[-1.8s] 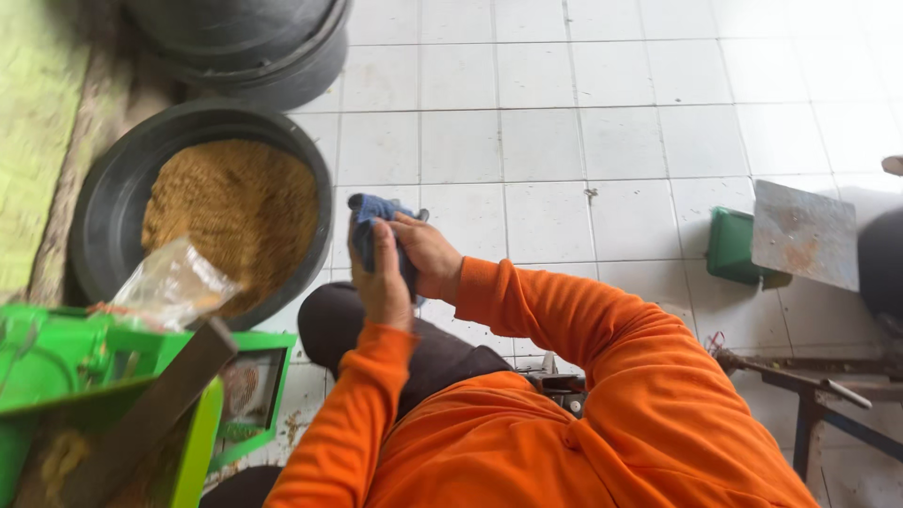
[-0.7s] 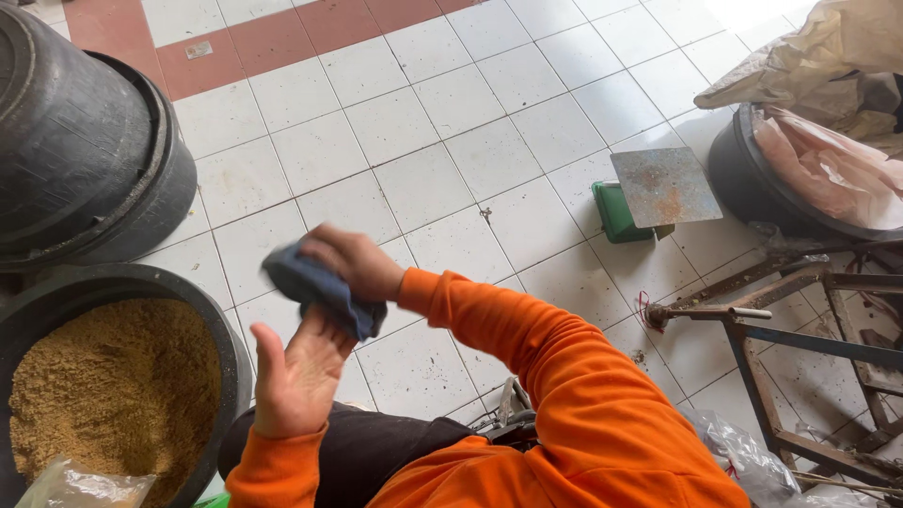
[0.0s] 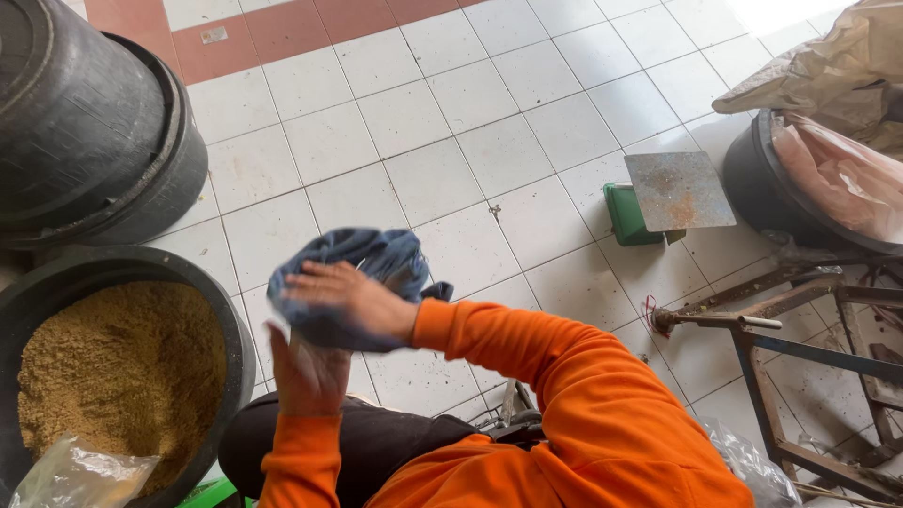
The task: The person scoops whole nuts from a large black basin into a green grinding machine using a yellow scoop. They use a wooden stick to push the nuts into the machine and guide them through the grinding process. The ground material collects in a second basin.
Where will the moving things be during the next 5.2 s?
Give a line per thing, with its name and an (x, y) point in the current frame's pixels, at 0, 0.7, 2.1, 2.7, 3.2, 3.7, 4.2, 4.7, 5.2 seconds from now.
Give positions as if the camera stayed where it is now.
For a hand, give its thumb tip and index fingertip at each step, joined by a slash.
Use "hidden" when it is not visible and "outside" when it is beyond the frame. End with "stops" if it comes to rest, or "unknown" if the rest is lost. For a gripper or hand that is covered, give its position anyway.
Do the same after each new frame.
blue cloth: (353, 279) (280, 313) (346, 299) (331, 306) (322, 310) (269, 329) (248, 327) (399, 292) (253, 302)
left hand: (277, 321)/(315, 298) (232, 325)/(256, 301) (325, 309)/(282, 270) (311, 307)/(271, 266) (307, 306)/(278, 290) (207, 329)/(240, 317) (181, 320)/(182, 309) (381, 316)/(353, 291) (252, 317)/(273, 297)
right hand: (311, 326)/(291, 288) (319, 275)/(267, 311) (308, 290)/(308, 320) (303, 311)/(295, 311) (323, 351)/(302, 313) (303, 336)/(298, 322) (314, 288)/(263, 306) (297, 309)/(279, 290) (284, 340)/(248, 294)

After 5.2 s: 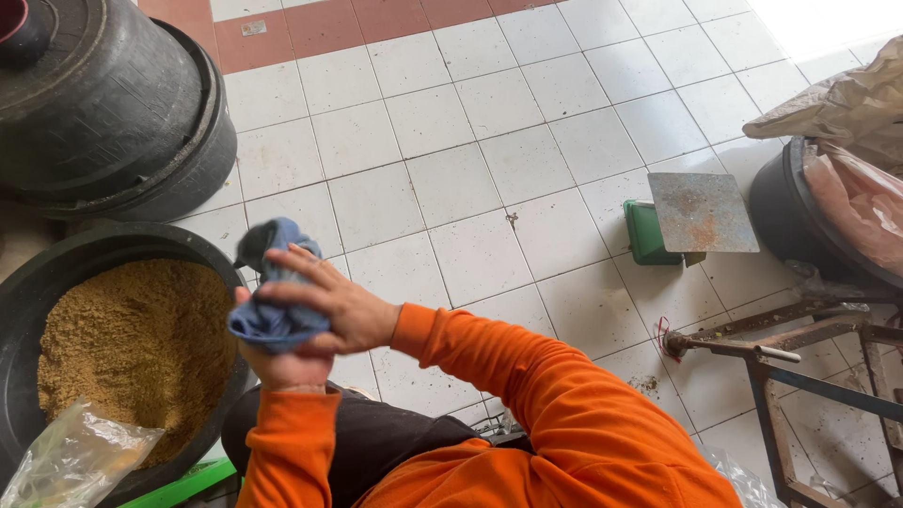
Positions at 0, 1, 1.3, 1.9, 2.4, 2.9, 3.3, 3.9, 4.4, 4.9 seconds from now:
blue cloth: (278, 289) (329, 332) (360, 439) hidden hidden hidden hidden hidden hidden hidden
left hand: (276, 304)/(297, 285) (276, 307)/(301, 312) (352, 399)/(346, 371) outside outside outside outside outside outside outside
right hand: (304, 329)/(275, 281) (329, 375)/(288, 315) (408, 310)/(404, 272) (325, 404)/(289, 370) outside outside outside outside outside outside

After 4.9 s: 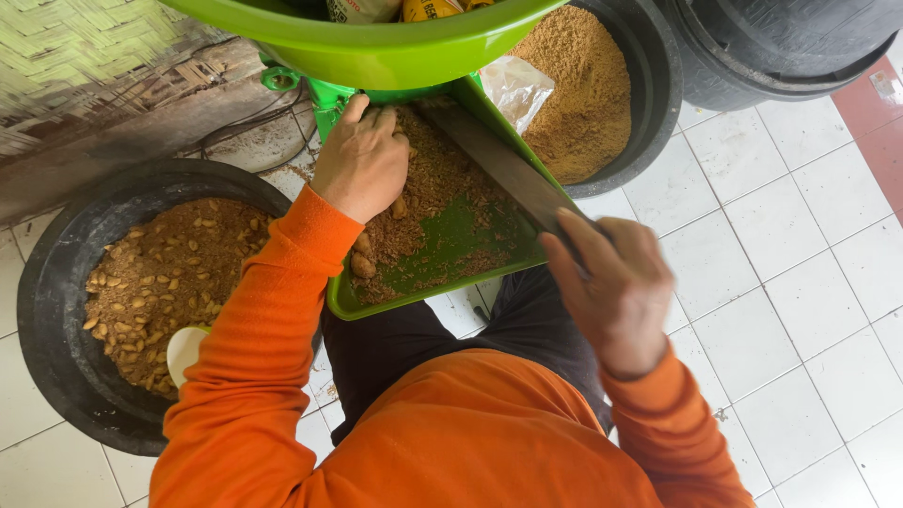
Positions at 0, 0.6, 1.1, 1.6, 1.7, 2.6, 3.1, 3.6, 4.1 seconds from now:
flat dark wooden stick: (505, 172) (604, 265) (514, 190) (483, 147) (474, 149) (495, 169) (482, 152) (568, 204) (494, 152)
pile of nuts and crumbs: (420, 176) (420, 181) (400, 192) (406, 190) (407, 189) (417, 185) (421, 182) (419, 171) (419, 165)
left hand: (392, 147)/(385, 160) (395, 148)/(392, 158) (393, 150)/(409, 141) (402, 158)/(409, 143) (419, 150)/(423, 136) (388, 161)/(408, 140) (387, 167)/(405, 153) stops
right hand: (550, 240)/(569, 214) (679, 371)/(691, 336) (527, 244)/(546, 226) (512, 210)/(537, 192) (502, 220)/(525, 197) (528, 236)/(544, 205) (526, 219)/(540, 189) (613, 280)/(632, 247) (516, 212)/(532, 187)

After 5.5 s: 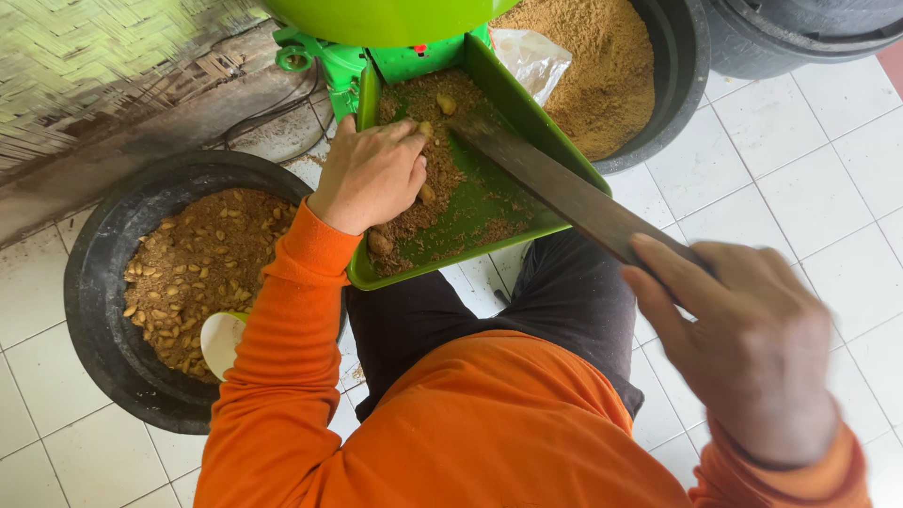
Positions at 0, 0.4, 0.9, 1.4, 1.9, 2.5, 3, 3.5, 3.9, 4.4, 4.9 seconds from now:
flat dark wooden stick: (571, 198) (506, 144) (512, 137) (554, 195) (481, 141) (647, 230) (633, 222) (515, 138) (495, 129) (578, 188) (481, 154)
left hand: (419, 160)/(418, 141) (417, 164)/(417, 147) (417, 168)/(425, 149) (414, 160)/(413, 147) (416, 159)/(407, 158) (426, 181)/(409, 137) (428, 109)/(416, 122) (422, 136)/(419, 140) (412, 146)/(399, 155) (408, 167)/(407, 147) (405, 171)/(399, 172)
right hand: (632, 271)/(645, 233) (536, 214)/(550, 187) (547, 198)/(560, 167) (617, 268)/(627, 234) (508, 201)/(520, 173) (731, 324)/(742, 276) (696, 292)/(712, 251) (544, 203)/(555, 174) (511, 187)/(524, 154) (651, 267)/(664, 228) (528, 236)/(538, 204)

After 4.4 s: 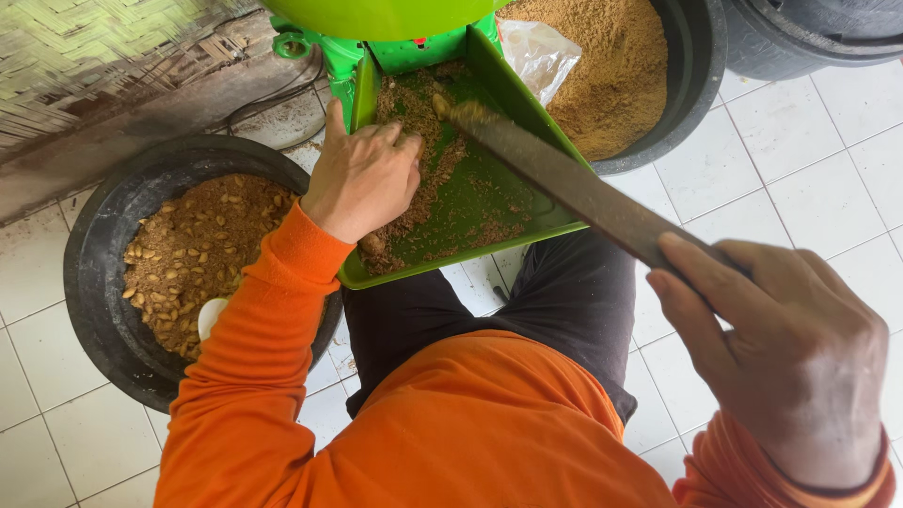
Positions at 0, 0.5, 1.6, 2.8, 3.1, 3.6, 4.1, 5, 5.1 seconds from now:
flat dark wooden stick: (581, 193) (484, 154) (612, 247) (566, 177) (612, 203) (597, 228) (526, 151) (559, 163) (539, 165)
pile of nuts and crumbs: (423, 155) (420, 163) (427, 160) (416, 160) (415, 164) (426, 135) (427, 136) (426, 127) (422, 134)
left hand: (409, 163)/(409, 141) (406, 166)/(400, 167) (414, 123)/(414, 146) (388, 181)/(390, 159) (371, 207)/(386, 171) (393, 131)/(390, 127) (386, 128)/(410, 115) (384, 127)/(393, 124) (376, 141)/(379, 150)
right hand: (653, 278)/(669, 239) (528, 240)/(540, 208) (696, 350)/(714, 303) (630, 249)/(647, 214) (714, 290)/(726, 252) (682, 299)/(696, 258) (573, 229)/(589, 198) (631, 258)/(650, 227) (616, 263)/(632, 232)

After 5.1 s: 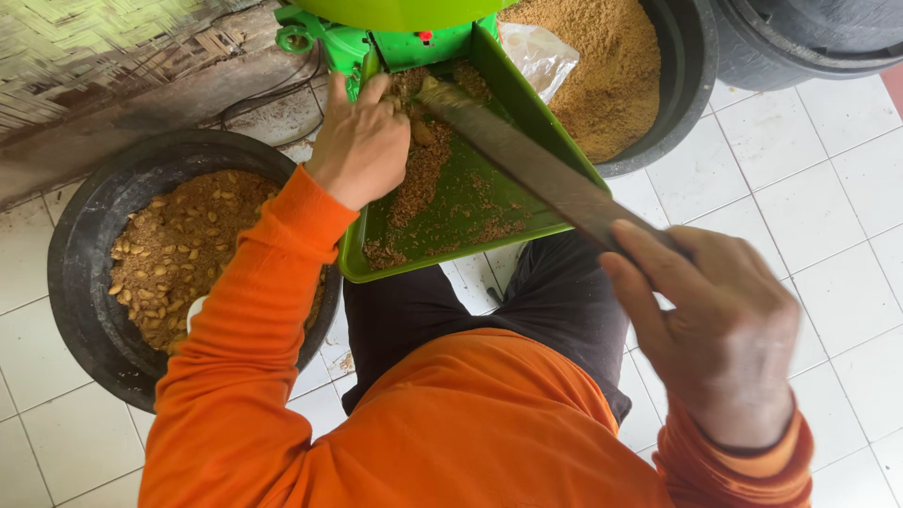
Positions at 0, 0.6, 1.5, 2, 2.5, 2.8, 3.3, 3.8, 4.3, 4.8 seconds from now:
flat dark wooden stick: (539, 169) (480, 144) (516, 141) (502, 133) (567, 186) (529, 168) (498, 157) (536, 160) (522, 143) (468, 186)
left hand: (376, 145)/(379, 153) (389, 159)/(391, 151) (387, 141)/(421, 122) (389, 145)/(421, 130) (392, 155)/(418, 133) (396, 154)/(419, 137) (393, 157)/(411, 142) (395, 164)/(417, 139) (381, 198)/(388, 165) (319, 88)/(327, 58)
right hand: (614, 266)/(629, 235) (506, 211)/(520, 179) (550, 210)/(566, 184) (526, 198)/(540, 171) (624, 259)/(640, 230) (569, 239)/(586, 207) (535, 222)/(552, 191) (603, 248)/(621, 218) (629, 212)/(638, 178) (580, 130)/(592, 133)

